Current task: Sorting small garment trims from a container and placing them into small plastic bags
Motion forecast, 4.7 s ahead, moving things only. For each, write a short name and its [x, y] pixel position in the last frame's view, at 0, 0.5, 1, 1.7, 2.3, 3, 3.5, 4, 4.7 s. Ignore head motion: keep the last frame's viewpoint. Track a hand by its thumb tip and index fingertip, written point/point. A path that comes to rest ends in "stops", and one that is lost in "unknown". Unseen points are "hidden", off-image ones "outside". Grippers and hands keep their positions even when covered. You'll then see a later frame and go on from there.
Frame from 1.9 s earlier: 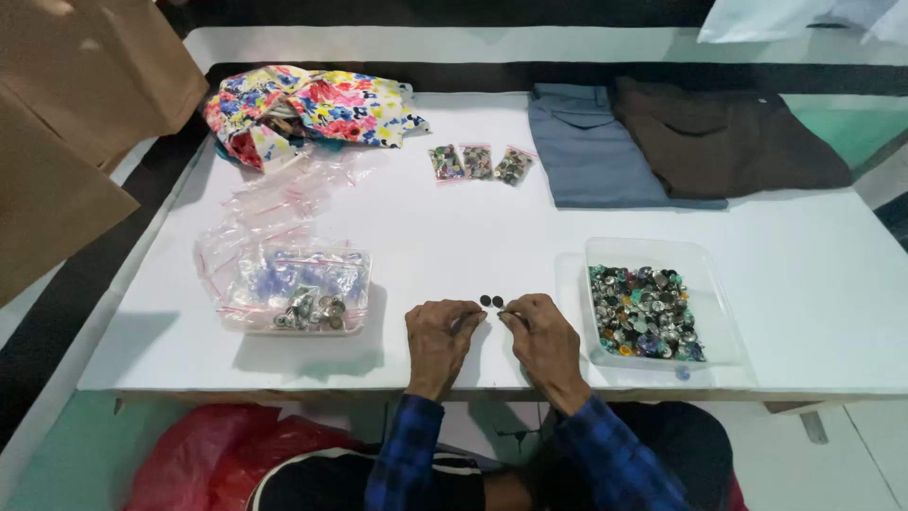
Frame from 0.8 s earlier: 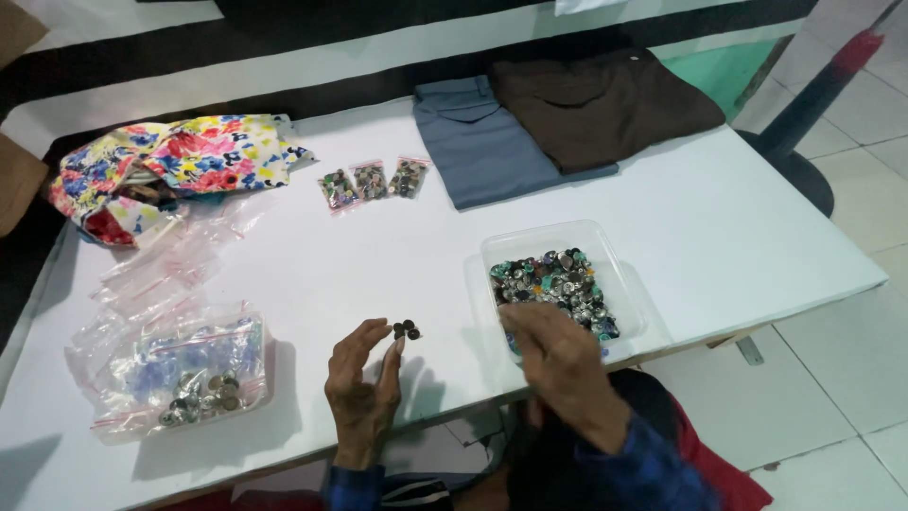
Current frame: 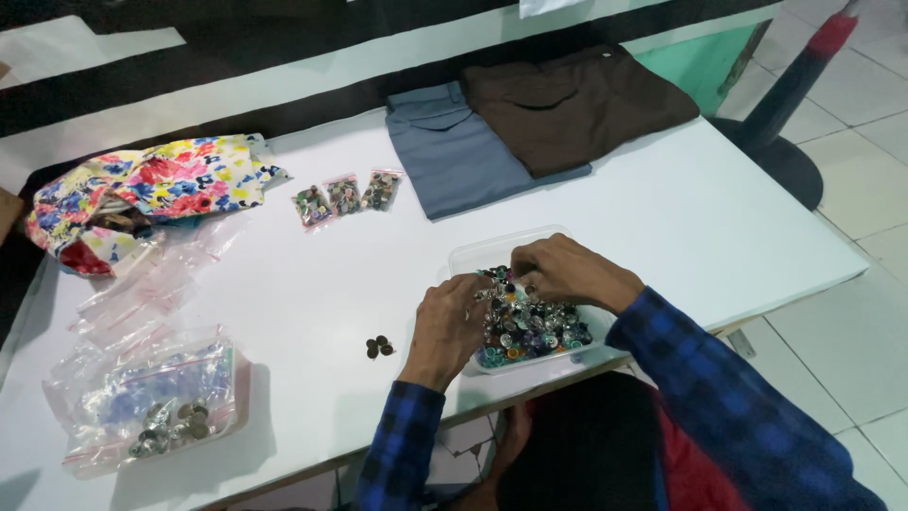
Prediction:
dark round button: hidden hidden hidden hidden hidden hidden [398, 383] [371, 370] [363, 368]
dark round button: hidden hidden hidden hidden [502, 290] [503, 289] [408, 381] [377, 369] [378, 363]
left hand: [483, 303]/[492, 285] [487, 303]/[488, 282] [486, 304]/[493, 293] [487, 307]/[497, 291] [499, 306]/[497, 285] [499, 300]/[501, 296] [396, 388]/[385, 390] [369, 379]/[364, 371] [364, 376]/[352, 363]
right hand: [523, 281]/[512, 273] [550, 279]/[537, 281] [543, 291]/[536, 287] [531, 284]/[525, 283] [503, 298]/[498, 289] [505, 296]/[505, 282] [411, 387]/[407, 378] [383, 367]/[370, 365] [382, 365]/[374, 346]

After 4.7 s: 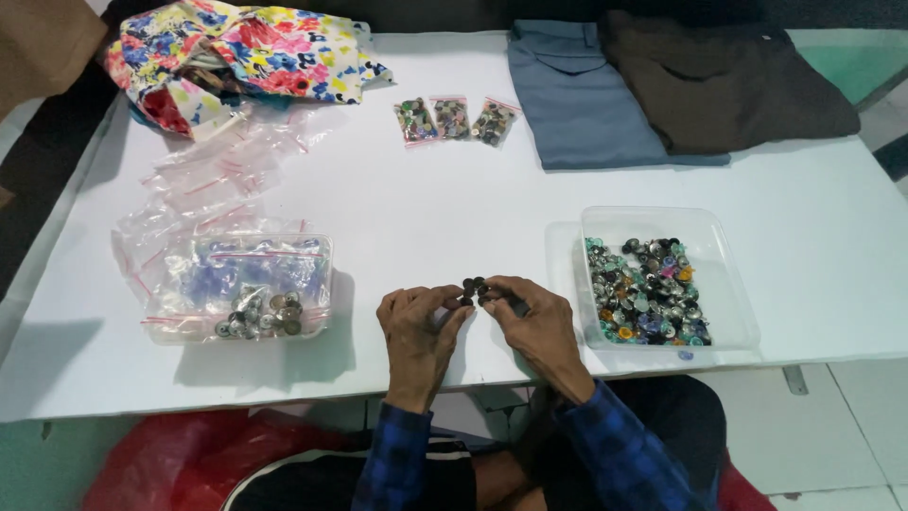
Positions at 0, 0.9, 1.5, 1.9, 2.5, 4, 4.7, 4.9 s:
dark round button: hidden hidden hidden hidden hidden [636, 250] [502, 333] [481, 325]
left hand: [471, 309]/[462, 293] [532, 317]/[529, 303] [599, 275]/[612, 261] [616, 276]/[628, 248] [619, 284]/[627, 263] [622, 261]/[625, 261] [467, 335]/[471, 328] [463, 333]/[470, 322]
right hand: [491, 303]/[487, 282] [623, 301]/[628, 280] [637, 257]/[621, 251] [649, 266]/[626, 268] [640, 278]/[621, 268] [644, 252]/[632, 260] [505, 331]/[497, 321] [490, 327]/[482, 320]

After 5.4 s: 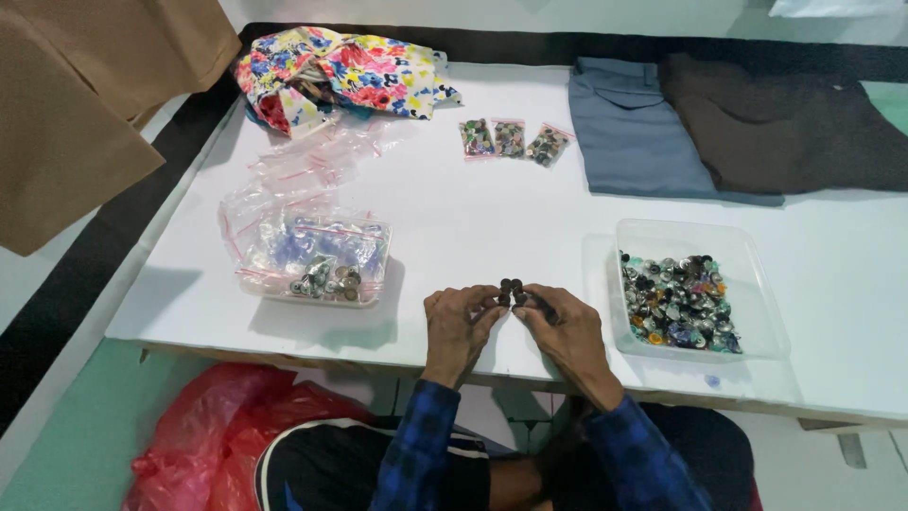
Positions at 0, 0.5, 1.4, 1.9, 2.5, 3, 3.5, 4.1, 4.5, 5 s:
small clear zip bag: hidden hidden hidden [291, 173] [325, 179] [333, 162] [340, 154] [469, 267] [517, 340] [508, 375]
left hand: [504, 312]/[498, 294] [511, 312]/[502, 293] [244, 181]/[238, 157] [271, 170]/[274, 144] [305, 194]/[312, 188] [301, 162]/[314, 166] [311, 152]/[327, 126] [441, 256]/[428, 256] [527, 340]/[513, 345] [490, 379]/[498, 374]
right hand: [518, 310]/[526, 286] [524, 311]/[528, 284] [356, 171]/[347, 150] [335, 192]/[300, 145] [361, 199]/[356, 203] [368, 177]/[367, 154] [363, 156]/[362, 153] [508, 270]/[498, 270] [523, 350]/[519, 346] [541, 377]/[547, 360]

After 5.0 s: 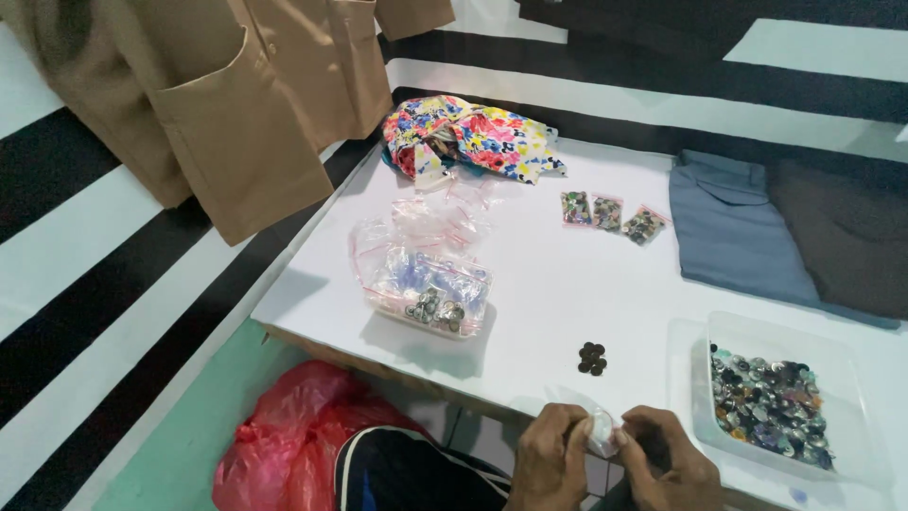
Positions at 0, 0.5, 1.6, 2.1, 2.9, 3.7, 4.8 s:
small clear zip bag: [596, 423] [592, 464] hidden [590, 466] [578, 458] [570, 373] [564, 354]
left hand: [582, 422]/[587, 419] [592, 451]/[586, 456] [593, 474]/[609, 461] [571, 463]/[580, 467] [564, 452]/[573, 452] [556, 375]/[557, 376] [554, 354]/[557, 345]
right hand: [623, 433]/[631, 419] [606, 468]/[606, 458] outside/[600, 486] outside/[598, 473] [618, 477]/[588, 454] [600, 377]/[606, 362] [616, 342]/[605, 330]

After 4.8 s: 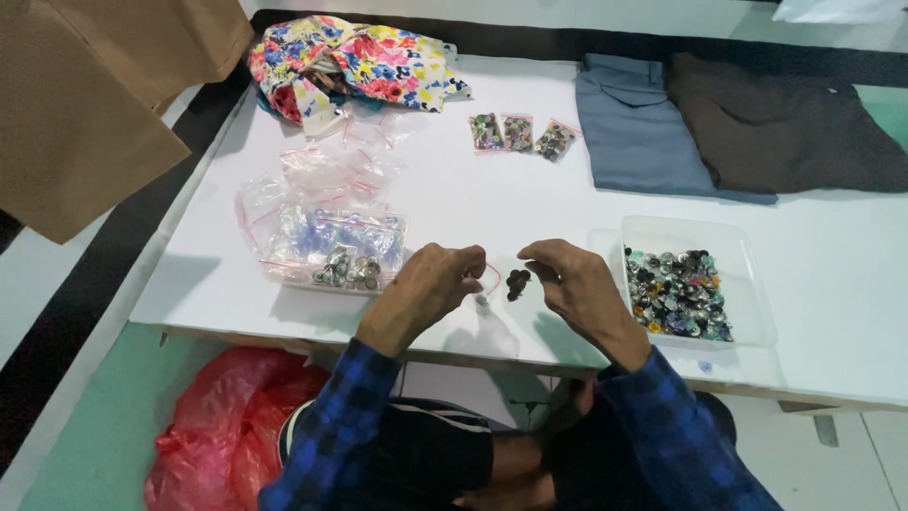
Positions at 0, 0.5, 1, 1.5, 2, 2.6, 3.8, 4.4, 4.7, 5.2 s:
small clear zip bag: [484, 288] [481, 282] [474, 280] [475, 281] [475, 278] [469, 277] stops
left hand: [474, 290]/[476, 280] [469, 285]/[473, 276] [463, 283]/[468, 272] [464, 286]/[464, 277] [466, 279]/[463, 275] [463, 280]/[460, 267] [454, 272]/[450, 269] stops
right hand: [533, 265]/[521, 256] [542, 283]/[526, 276] [525, 302]/[517, 286] [513, 301]/[511, 295] [516, 283]/[518, 274] [506, 259]/[487, 245] [507, 260]/[498, 241] [510, 312]/[496, 299] [510, 303]/[498, 290] [475, 267]/[466, 251]

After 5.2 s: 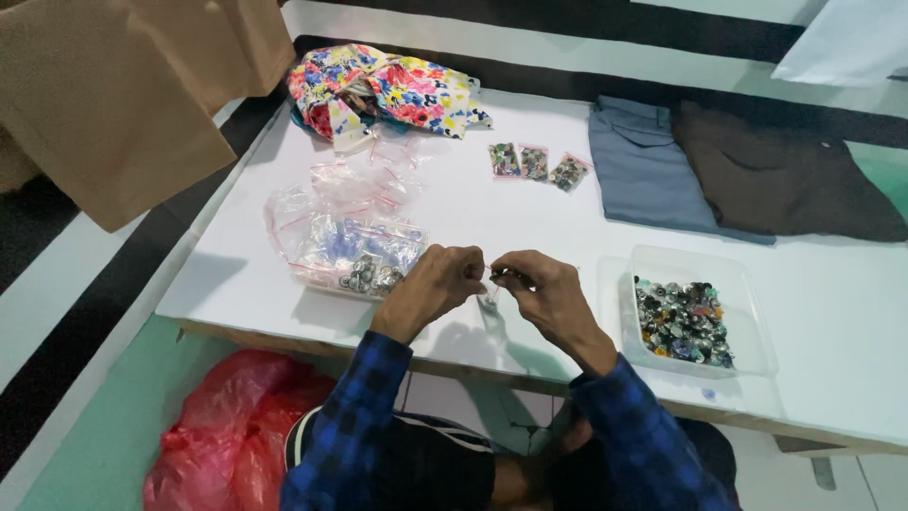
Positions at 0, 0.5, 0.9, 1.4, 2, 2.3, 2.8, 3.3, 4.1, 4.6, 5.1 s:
small clear zip bag: [487, 291] [503, 290] [515, 295] [505, 277] [506, 267] [507, 264] [507, 263] [527, 257] [510, 280] [418, 272] [323, 241]
left hand: [480, 289]/[472, 283] [499, 291]/[492, 283] [520, 269]/[511, 265] [488, 250]/[482, 255] [482, 246]/[465, 241] [485, 250]/[472, 241] [522, 271]/[481, 232] [524, 274]/[493, 242] [510, 295]/[486, 270] [407, 286]/[396, 270] [307, 248]/[301, 245]
right hand: [501, 280]/[493, 264] [509, 295]/[511, 250] [528, 272]/[518, 263] [528, 278]/[526, 259] [521, 291]/[535, 250] [533, 274]/[540, 246] [529, 272]/[530, 254] [537, 264]/[540, 264] [526, 273]/[524, 271] [444, 257]/[444, 258] [343, 213]/[344, 213]

